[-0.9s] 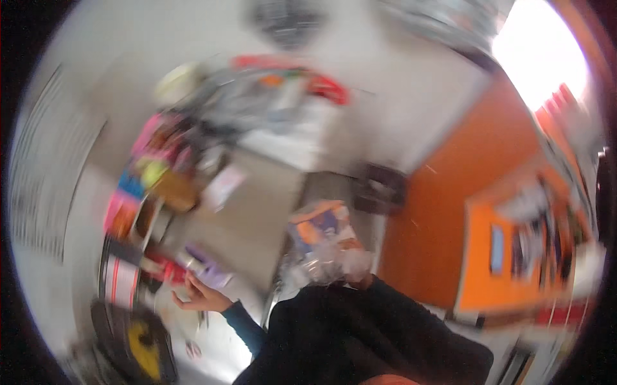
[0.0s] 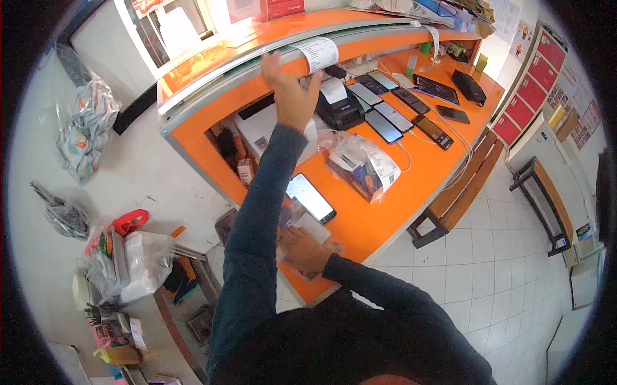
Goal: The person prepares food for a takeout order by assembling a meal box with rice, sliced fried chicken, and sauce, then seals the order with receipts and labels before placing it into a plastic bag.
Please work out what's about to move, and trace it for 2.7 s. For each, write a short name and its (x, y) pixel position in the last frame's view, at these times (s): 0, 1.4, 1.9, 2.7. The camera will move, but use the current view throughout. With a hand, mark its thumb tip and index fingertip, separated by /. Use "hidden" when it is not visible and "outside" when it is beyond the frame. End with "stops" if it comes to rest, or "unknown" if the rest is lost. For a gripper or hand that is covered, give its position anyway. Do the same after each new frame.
clear plastic bag with orange and purple meal box: (294, 231) (310, 249) (301, 256) (290, 248)
long white printed receipt: (319, 53) (337, 222) (338, 234) (318, 233)
left hand: (314, 78)/(293, 57) (297, 208)/(302, 179) (280, 206)/(260, 194) (328, 277)/(323, 278)
right hand: (288, 256)/(280, 240) (346, 247)/(328, 235) (353, 261)/(343, 265) (362, 115)/(355, 109)

